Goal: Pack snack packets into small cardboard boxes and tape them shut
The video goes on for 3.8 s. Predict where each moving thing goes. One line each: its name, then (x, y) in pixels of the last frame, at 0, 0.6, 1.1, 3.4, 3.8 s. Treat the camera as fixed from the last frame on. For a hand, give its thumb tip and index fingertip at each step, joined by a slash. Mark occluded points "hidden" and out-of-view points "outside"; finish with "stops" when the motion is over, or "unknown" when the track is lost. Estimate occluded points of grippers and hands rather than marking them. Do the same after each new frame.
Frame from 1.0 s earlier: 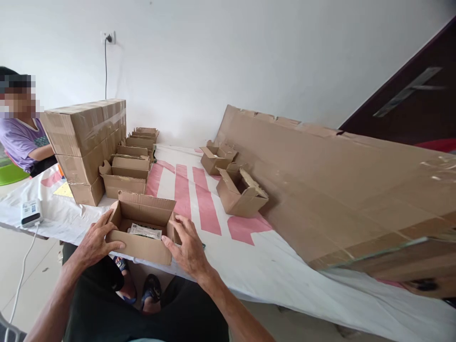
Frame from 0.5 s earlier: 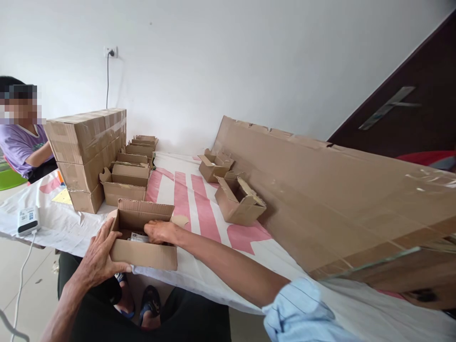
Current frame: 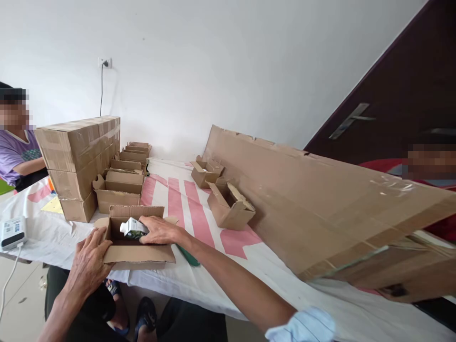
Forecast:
small open cardboard box: (137, 237) (140, 236) (124, 224) (130, 221) (130, 221)
green and white carton: (135, 228) (159, 197) (157, 209) (137, 195) (136, 195)
left hand: (105, 256)/(113, 245) (121, 227)/(121, 216) (113, 227)/(118, 216) (133, 191)/(138, 191) (132, 191)/(138, 190)
right hand: (141, 241)/(141, 232) (157, 193)/(156, 198) (156, 211)/(152, 207) unknown

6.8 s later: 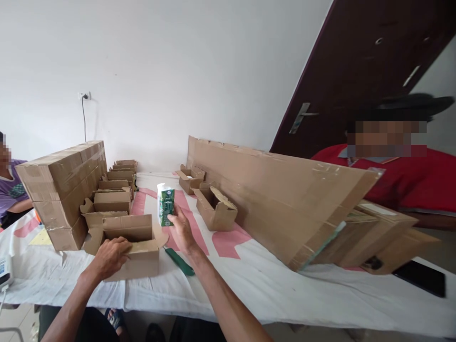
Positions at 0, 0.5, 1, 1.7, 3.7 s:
small open cardboard box: (129, 247) (146, 264) (144, 271) (138, 280) (139, 271)
green and white carton: (166, 205) (154, 211) (127, 229) (109, 236) (109, 234)
left hand: (124, 259)/(133, 253) (138, 259)/(140, 248) (123, 233)/(123, 218) (107, 241)/(106, 231) (107, 250)/(111, 244)
right hand: (167, 214)/(163, 204) (161, 222)/(152, 204) (138, 240)/(127, 217) (150, 249)/(148, 255) (162, 240)/(169, 242)

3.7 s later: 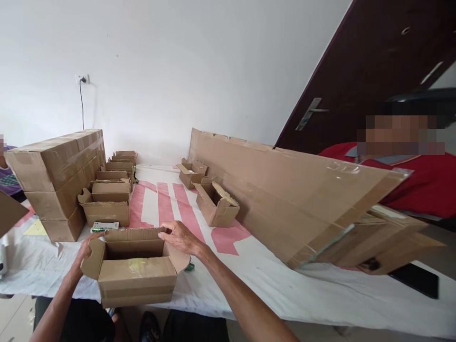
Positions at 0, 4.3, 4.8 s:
small open cardboard box: (137, 267) hidden (145, 256)
green and white carton: (105, 227) (114, 205) (113, 204)
left hand: (104, 244)/(108, 238) (117, 208)/(114, 204) (117, 203)/(118, 206)

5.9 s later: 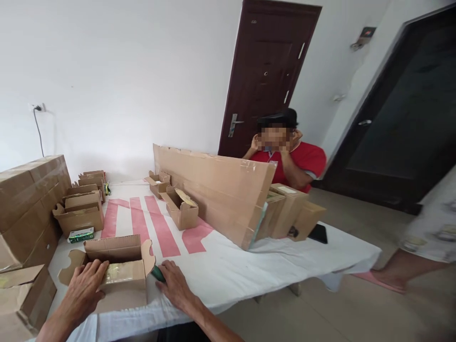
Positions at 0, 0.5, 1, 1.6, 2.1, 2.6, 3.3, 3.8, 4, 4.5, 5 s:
small open cardboard box: (115, 274) (109, 266) (81, 240) (80, 236) (80, 237) (81, 232) (78, 240) stops
small taped cardboard box: (21, 302) (21, 302) (21, 302) (21, 302) (21, 302) (21, 302) (21, 302) (23, 303) (23, 303) (89, 291) (90, 291)
left hand: (93, 293)/(109, 267) (87, 283)/(101, 264) (70, 248)/(77, 236) (85, 251)/(84, 255) (92, 246)/(88, 260) (90, 243)/(86, 254) (74, 261)/(74, 260) unknown
right hand: (158, 284)/(155, 274) (160, 280)/(160, 281) (162, 280)/(161, 280) (161, 280)/(160, 279) (163, 283)/(161, 279) (162, 282)/(162, 280) (162, 282)/(162, 282) (161, 281)/(161, 280) (161, 281)/(161, 278) (162, 282)/(163, 282) (129, 294)/(126, 272)

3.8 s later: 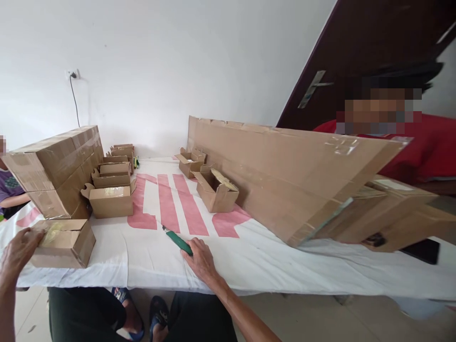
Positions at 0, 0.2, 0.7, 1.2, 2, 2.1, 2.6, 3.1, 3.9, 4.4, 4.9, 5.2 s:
green utility knife: (179, 242) (178, 240) (179, 242) (179, 244) (176, 240) (178, 236) (163, 229) (136, 237) (124, 241) (120, 241) (117, 242) (111, 244)
small taped cardboard box: (70, 241) (73, 241) (121, 243) (122, 244) (127, 246) (127, 247) (129, 246) (129, 249) stops
right hand: (184, 249)/(185, 248) (184, 248)/(185, 246) (185, 249)/(186, 250) (157, 253)/(153, 235) (183, 248)/(182, 246) (182, 243)/(181, 244) (168, 236)/(163, 235) (144, 236)/(141, 239) (133, 239)/(133, 243) (131, 238)/(131, 244) (127, 240)/(132, 242) (122, 241)/(131, 242)

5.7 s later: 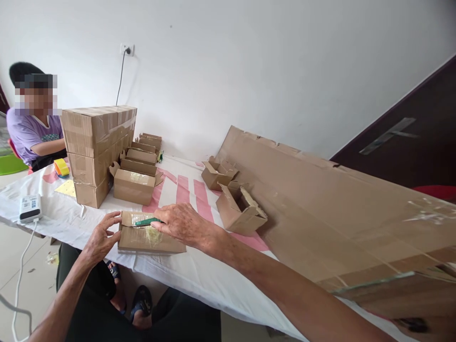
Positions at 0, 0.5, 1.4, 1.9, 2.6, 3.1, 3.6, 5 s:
green utility knife: (147, 222) (188, 222) (205, 243) (219, 262) (219, 262) (219, 262) (219, 262) hidden
left hand: (123, 230)/(127, 222) (125, 225)/(128, 218) (132, 240)/(133, 201) (129, 238)/(130, 203) (124, 211)/(129, 195) (135, 246)/(127, 213) (138, 245)/(131, 218) (137, 249)/(131, 219)
right hand: (153, 222)/(160, 226) (194, 219)/(201, 229) (196, 237)/(196, 230) (173, 222)/(171, 212) (191, 230)/(187, 219) (176, 223)/(173, 232) (160, 238)/(164, 236) (161, 222)/(160, 228)

